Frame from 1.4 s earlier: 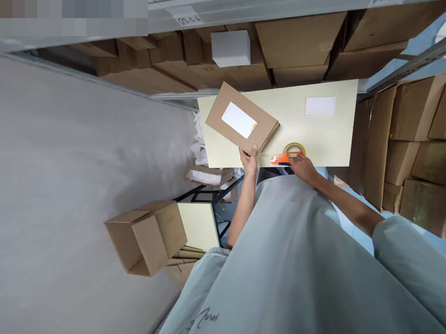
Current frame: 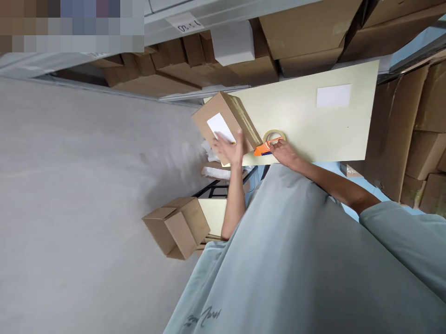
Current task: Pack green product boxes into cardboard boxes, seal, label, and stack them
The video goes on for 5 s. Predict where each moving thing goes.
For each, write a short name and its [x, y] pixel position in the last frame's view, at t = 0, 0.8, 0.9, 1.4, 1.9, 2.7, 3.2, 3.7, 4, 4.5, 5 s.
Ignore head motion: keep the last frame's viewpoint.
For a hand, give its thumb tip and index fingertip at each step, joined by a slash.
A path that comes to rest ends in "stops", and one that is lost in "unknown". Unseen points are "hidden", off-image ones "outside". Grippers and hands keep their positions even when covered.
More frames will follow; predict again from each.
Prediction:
sealed brown cardboard box with white label: [226, 128] [242, 130] [242, 131] [243, 134] [244, 136] [244, 142] [235, 152] [235, 152] [244, 145] [250, 140] [246, 141]
orange and blue tape dispenser: [270, 145] [292, 128] [285, 132] [286, 139] [303, 145] [295, 120] outside outside outside stops
left hand: [243, 131]/[216, 132] [262, 150]/[244, 131] [259, 157]/[246, 138] [249, 107]/[224, 105] [253, 116]/[235, 105] [272, 128]/[256, 108] [246, 84]/[223, 29] [242, 70]/[221, 19] [265, 138]/[261, 122] [268, 140]/[264, 128] [272, 137]/[268, 127]
right hand: [276, 150]/[272, 148] [297, 134]/[293, 130] [293, 137]/[288, 134] [292, 144]/[287, 140] [309, 148]/[303, 144] [294, 129]/[298, 122] [244, 48]/[249, 20] outside [288, 106]/[295, 88] [279, 150]/[275, 144] [276, 135]/[272, 129]

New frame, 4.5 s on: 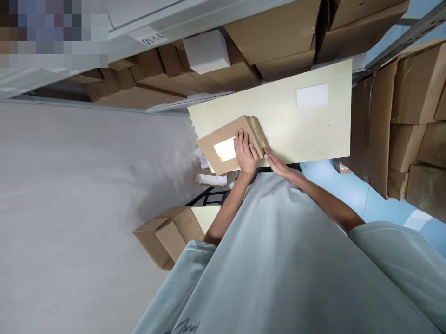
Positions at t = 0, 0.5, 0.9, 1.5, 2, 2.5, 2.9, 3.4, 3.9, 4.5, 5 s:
sealed brown cardboard box with white label: [232, 146] [229, 146] [226, 149] [206, 166] [221, 161] [219, 164] [218, 165] [221, 160] stops
left hand: [251, 143]/[247, 132] [255, 141]/[251, 130] [206, 159]/[204, 149] [195, 166]/[203, 154] [220, 154]/[215, 151] [204, 158]/[216, 154] [210, 160]/[221, 154] [211, 159]/[220, 153] [209, 159]/[219, 154] stops
right hand: [263, 153]/[261, 147] [259, 138]/[257, 133] [264, 153]/[269, 138] [237, 160]/[251, 146] [244, 151]/[260, 145] unknown

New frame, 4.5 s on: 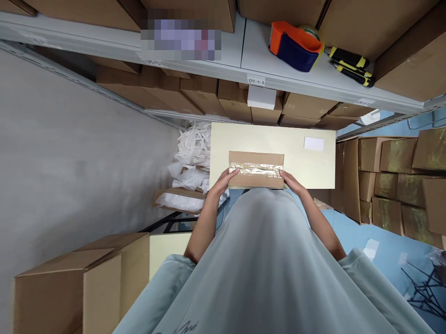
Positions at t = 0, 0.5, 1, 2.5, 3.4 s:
sealed brown cardboard box with white label: [256, 170] [257, 170] [256, 168] [261, 155] [261, 156]
left hand: [240, 169]/[241, 168] [239, 169]/[241, 167] [240, 168]/[237, 162] [247, 175]/[242, 168] [244, 170]/[243, 167]

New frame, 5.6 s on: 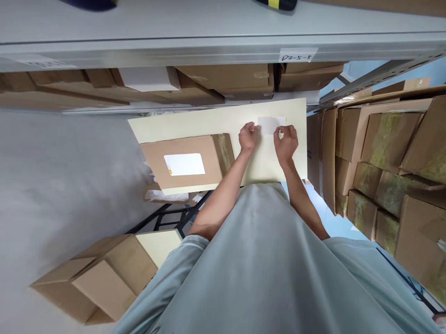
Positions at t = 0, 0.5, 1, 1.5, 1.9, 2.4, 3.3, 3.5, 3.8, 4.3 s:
white label with yellow corner: [271, 125] [248, 127] [249, 131] [244, 135] [207, 173] [82, 282] outside outside outside outside
left hand: [258, 123]/[258, 125] [239, 118]/[238, 131] [241, 122]/[240, 132] [236, 125]/[236, 134] [193, 160]/[202, 167] [140, 227]/[159, 221] [84, 278]/[102, 267] [79, 280]/[96, 268] [69, 288]/[87, 275] [50, 318]/[81, 290]
right hand: [279, 129]/[275, 130] [262, 129]/[260, 117] [258, 128]/[259, 116] [257, 127]/[260, 115] [252, 129]/[256, 126] [180, 212]/[207, 209] [91, 276]/[140, 254] [64, 299]/[124, 268] [52, 311]/[113, 279] [94, 268]/[140, 251]

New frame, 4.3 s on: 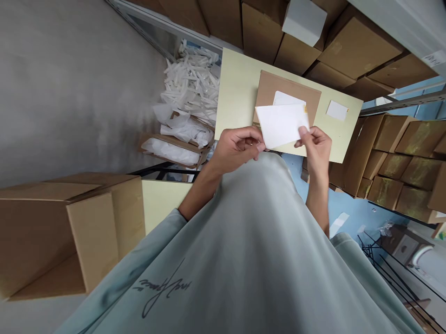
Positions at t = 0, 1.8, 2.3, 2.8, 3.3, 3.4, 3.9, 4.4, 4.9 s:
white label with yellow corner: [282, 124] [327, 122] [300, 116] [284, 120] [285, 126] [286, 125] [288, 110] stops
left hand: [272, 147]/[261, 148] [240, 64]/[235, 69] [294, 116]/[281, 119] [278, 121]/[265, 121] [283, 123]/[268, 125] [282, 122]/[269, 124] [272, 106]/[271, 107] stops
right hand: [296, 126]/[299, 139] [333, 138]/[327, 144] [282, 138]/[276, 140] [302, 120]/[299, 121] [298, 122]/[294, 127] [298, 123]/[296, 129] [302, 115]/[302, 119] stops

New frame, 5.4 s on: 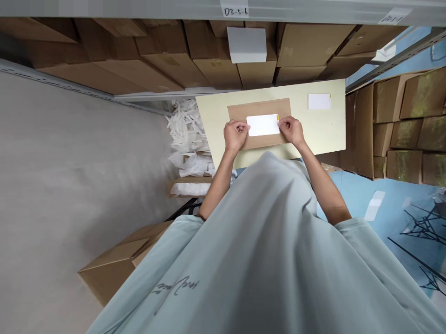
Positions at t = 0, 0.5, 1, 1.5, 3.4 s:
sealed brown cardboard box with white label: [260, 124] [260, 124] [260, 124] [260, 124] [272, 136]
left hand: [247, 127]/[247, 129] [257, 132]/[248, 129] [254, 119]/[251, 117] [265, 132]/[257, 117] [234, 137]/[238, 123]
right hand: [278, 123]/[279, 126] [273, 128]/[278, 126] [273, 119]/[272, 116] [266, 127]/[269, 112] [322, 133]/[312, 125]

